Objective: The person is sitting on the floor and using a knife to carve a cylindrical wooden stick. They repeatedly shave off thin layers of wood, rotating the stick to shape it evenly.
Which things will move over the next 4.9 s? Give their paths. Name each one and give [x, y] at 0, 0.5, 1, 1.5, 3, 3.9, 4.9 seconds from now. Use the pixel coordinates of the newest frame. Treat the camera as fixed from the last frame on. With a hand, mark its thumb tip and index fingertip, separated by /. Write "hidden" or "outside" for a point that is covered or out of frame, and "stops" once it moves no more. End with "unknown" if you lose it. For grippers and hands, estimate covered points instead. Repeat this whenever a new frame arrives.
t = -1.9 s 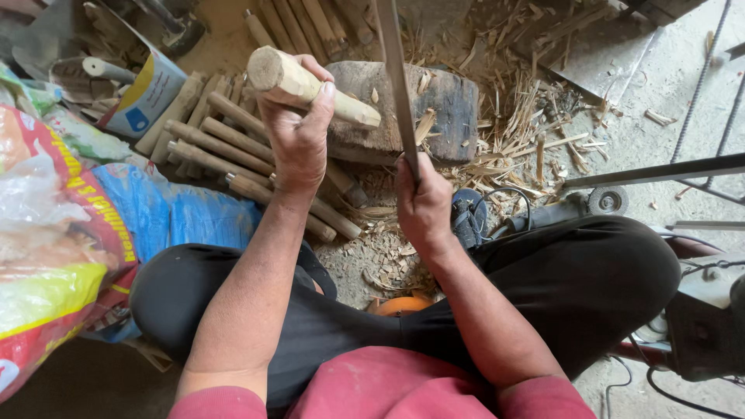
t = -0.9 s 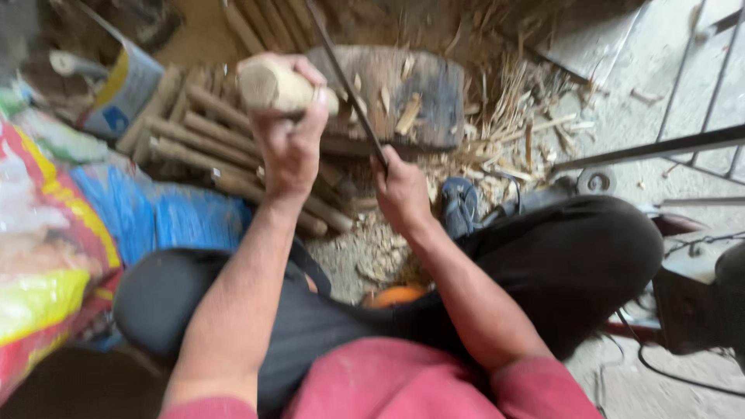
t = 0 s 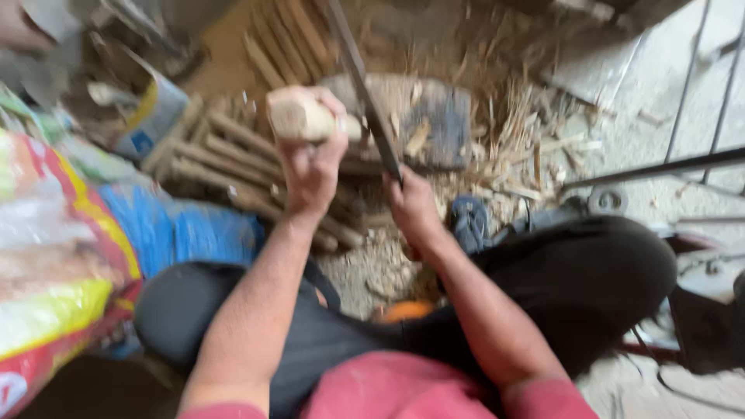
long knife with red handle: [372, 114] [373, 122] [376, 131] [377, 124] [371, 131] [371, 132] [386, 122]
left hand: [340, 121]/[326, 108] [334, 130]/[320, 114] [334, 128]/[312, 109] [335, 131]/[313, 115] [335, 113]/[309, 95] [343, 103]/[306, 88] [347, 106]/[316, 94]

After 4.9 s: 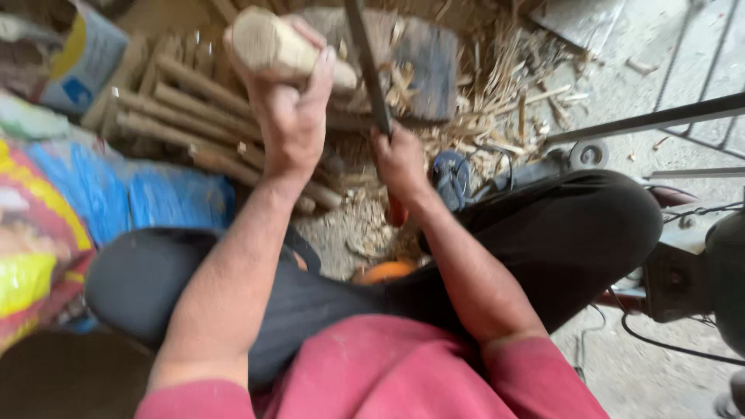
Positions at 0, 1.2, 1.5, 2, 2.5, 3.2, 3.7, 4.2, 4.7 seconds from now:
pale wooden stick with metal ferrule: [298, 57] [288, 50] [295, 50] [290, 45] [256, 43] [289, 59] [337, 105] [382, 109] [359, 98]
long knife with red handle: [370, 76] [369, 79] [374, 77] [388, 76] [388, 81] [393, 73] [417, 65] [430, 58] [383, 73]
left hand: [327, 52]/[289, 35] [322, 47]/[291, 26] [324, 43]/[294, 26] [309, 59]/[286, 42] [276, 58]/[248, 21] [282, 53]/[265, 25] [313, 71]/[328, 59] [374, 165]/[376, 105] [370, 126]/[349, 77]
right hand: [379, 125]/[372, 138] [377, 122]/[374, 130] [383, 125]/[378, 127] [388, 128]/[385, 125] [383, 137]/[383, 151] [388, 136]/[380, 138] [371, 159]/[377, 137] [373, 147]/[388, 127] [395, 162]/[389, 153]

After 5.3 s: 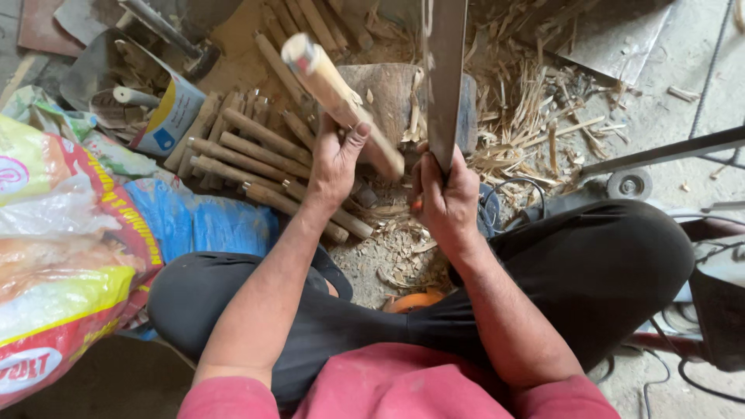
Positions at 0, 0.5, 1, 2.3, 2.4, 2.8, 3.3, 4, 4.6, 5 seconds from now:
pale wooden stick with metal ferrule: [347, 109] [371, 162] [375, 169] [370, 162] [367, 163] [368, 173] [353, 159] [328, 105] [331, 121] [323, 118]
long knife with red handle: [443, 81] [378, 107] [380, 112] [388, 112] [385, 107] [392, 116] [387, 103] [390, 105] [406, 104] [384, 98]
left hand: [365, 123]/[357, 99] [357, 127]/[380, 144] [363, 126]/[388, 144] [362, 124]/[385, 142] [360, 118]/[380, 130] [361, 132]/[383, 148] [348, 111]/[379, 126] [339, 112]/[308, 72] [340, 130]/[315, 114] [336, 126]/[308, 110]
right hand: [427, 155]/[418, 149] [404, 158]/[406, 159] [397, 159]/[394, 165] [403, 151]/[399, 154] [403, 145]/[398, 148] [402, 156]/[400, 158] [401, 152]/[401, 151] [408, 157]/[410, 153] [412, 162]/[412, 164] [393, 151]/[391, 148]

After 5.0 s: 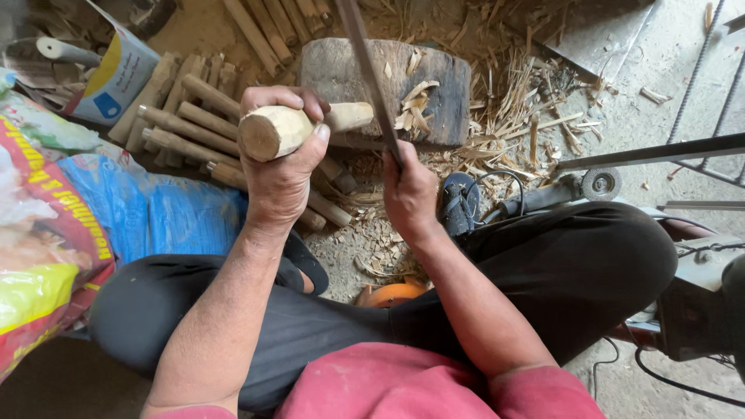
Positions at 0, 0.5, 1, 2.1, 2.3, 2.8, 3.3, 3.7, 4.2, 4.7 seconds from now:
pale wooden stick with metal ferrule: [312, 123] [304, 114] [305, 127] [311, 112] [317, 110] [262, 78] [280, 97] [274, 91] [286, 97] [287, 99]
long knife with red handle: [375, 93] [367, 95] [370, 103] [387, 93] [396, 93] [396, 85] [381, 100] [388, 97] [366, 100] [372, 104]
left hand: [327, 133]/[294, 114] [326, 130]/[294, 110] [325, 128]/[295, 111] [331, 113]/[304, 91] [334, 124]/[308, 102] [277, 74]/[273, 70] [243, 87]/[266, 75] [318, 102]/[293, 80] [339, 107]/[321, 86] [338, 113]/[320, 94]
right hand: [383, 153]/[381, 149] [380, 152]/[384, 153] [383, 146]/[387, 147] [394, 127]/[388, 124] [397, 130]/[394, 131] [399, 142]/[399, 139] [393, 161]/[391, 164] [397, 157]/[395, 157] [381, 144]/[382, 147] [382, 160]/[384, 157]

